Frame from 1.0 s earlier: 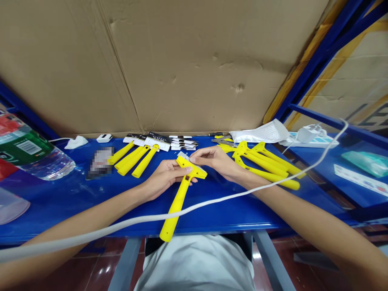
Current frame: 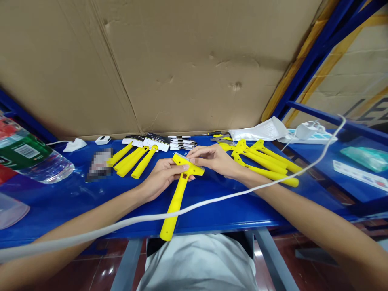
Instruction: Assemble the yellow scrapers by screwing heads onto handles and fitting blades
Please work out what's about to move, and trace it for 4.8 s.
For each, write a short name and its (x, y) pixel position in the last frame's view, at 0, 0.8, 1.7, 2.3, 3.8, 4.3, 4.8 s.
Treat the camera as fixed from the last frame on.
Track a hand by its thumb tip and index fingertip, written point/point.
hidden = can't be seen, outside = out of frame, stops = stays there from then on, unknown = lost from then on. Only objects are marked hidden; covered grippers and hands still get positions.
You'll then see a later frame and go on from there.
yellow scraper with metal blade: (178, 195) (178, 190) (182, 178) (176, 174) (175, 180) (178, 186) (178, 183)
left hand: (192, 166)/(192, 167) (188, 163)/(190, 161) (182, 150)/(184, 151) (177, 148)/(178, 150) (182, 156)/(183, 159) (187, 161)/(188, 164) (183, 158)/(184, 160)
right hand: (190, 162)/(188, 163) (189, 160)/(181, 153) (193, 147)/(191, 153) (195, 163)/(192, 166) (195, 160)/(195, 162) (191, 164)/(188, 164) (193, 164)/(186, 163)

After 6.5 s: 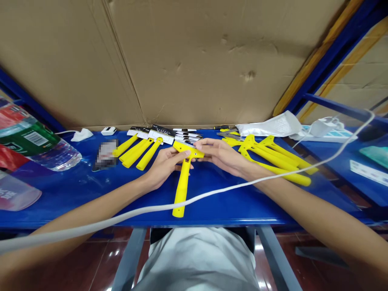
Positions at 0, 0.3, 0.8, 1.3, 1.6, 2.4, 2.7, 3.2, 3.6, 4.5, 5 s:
yellow scraper with metal blade: (183, 178) (181, 170) (179, 168) (180, 179) (180, 189) (181, 194) (181, 194) (182, 194) (181, 193) (174, 172) (182, 161)
left hand: (193, 152)/(192, 153) (186, 143)/(184, 146) (184, 141)/(181, 144) (191, 151)/(190, 154) (201, 166)/(199, 169) (205, 172)/(201, 175) (205, 173)/(202, 174) (206, 173)/(201, 174) (205, 171)/(200, 173) (194, 166)/(190, 145) (184, 163)/(203, 153)
right hand: (196, 147)/(196, 146) (201, 153)/(195, 153) (198, 158)/(194, 160) (202, 153)/(201, 154) (194, 156)/(195, 158) (190, 164)/(191, 155) (190, 162)/(188, 155) (190, 163)/(191, 156) (188, 161)/(187, 151) (192, 153)/(197, 155) (197, 147)/(199, 149)

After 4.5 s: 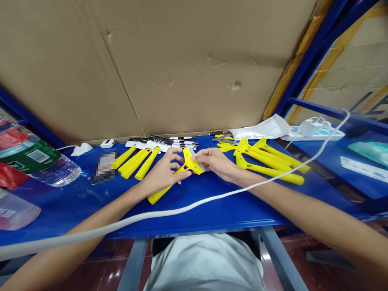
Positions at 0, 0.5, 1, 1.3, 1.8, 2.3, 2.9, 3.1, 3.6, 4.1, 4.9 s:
yellow scraper with metal blade: (172, 179) (179, 168) (179, 167) (178, 165) (178, 164) (178, 164) (177, 164) (176, 164) (165, 168) (150, 153) (159, 160)
left hand: (191, 173)/(186, 152) (181, 170)/(198, 160) (180, 171)/(195, 165) (180, 170)/(195, 165) (179, 169)/(195, 163) (180, 168)/(195, 165) (180, 168)/(196, 162) (180, 168)/(196, 164) (181, 158)/(183, 144) (156, 147)/(155, 126) (168, 153)/(167, 135)
right hand: (188, 160)/(193, 162) (192, 155)/(194, 156) (191, 156)/(194, 156) (192, 152)/(192, 154) (194, 151)/(192, 151) (194, 150)/(193, 151) (194, 151)/(192, 151) (194, 150)/(193, 152) (197, 147)/(197, 150) (195, 163)/(193, 162) (194, 168)/(191, 170)

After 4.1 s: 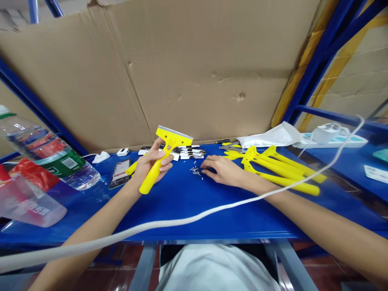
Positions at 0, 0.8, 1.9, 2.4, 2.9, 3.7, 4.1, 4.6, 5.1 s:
yellow scraper with metal blade: (161, 161) (169, 167) (174, 171) (176, 175) (177, 175) (178, 176) (178, 186) (196, 189) (189, 205)
left hand: (166, 155)/(166, 137) (177, 161)/(176, 144) (184, 162)/(181, 148) (186, 166)/(184, 154) (187, 167)/(185, 156) (188, 167)/(187, 155) (185, 165)/(180, 152) (194, 166)/(187, 153) (187, 183)/(180, 175)
right hand: (203, 170)/(200, 169) (202, 175)/(199, 177) (203, 160)/(202, 161) (202, 162)/(200, 163) (199, 163)/(202, 162) (199, 168)/(202, 158) (197, 159)/(199, 155) (210, 153)/(207, 151) (199, 172)/(197, 174)

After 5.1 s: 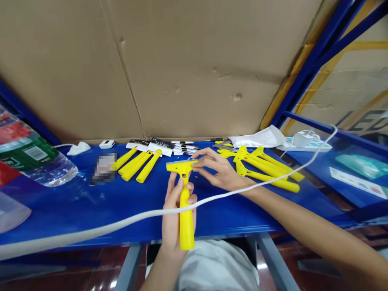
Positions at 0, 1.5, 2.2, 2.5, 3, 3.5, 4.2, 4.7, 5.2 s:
yellow scraper with metal blade: (185, 202) (184, 202) (189, 203) (190, 205) stops
left hand: (183, 179)/(175, 171) (181, 179)/(172, 172) (186, 180)/(177, 170) (189, 179)/(180, 170) (191, 179)/(182, 171) stops
right hand: (197, 169)/(194, 170) (199, 171)/(198, 173) (204, 156)/(205, 157) (192, 166)/(191, 166) (184, 170)/(183, 170) (182, 172)/(185, 170) (185, 170)/(185, 171) (187, 171)/(191, 172) (190, 170)/(187, 172)

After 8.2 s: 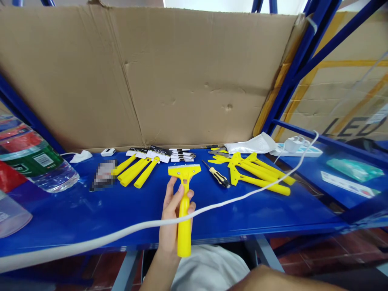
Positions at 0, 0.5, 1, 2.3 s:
black and yellow screwdriver: (216, 175) (216, 175) (216, 175) (228, 129)

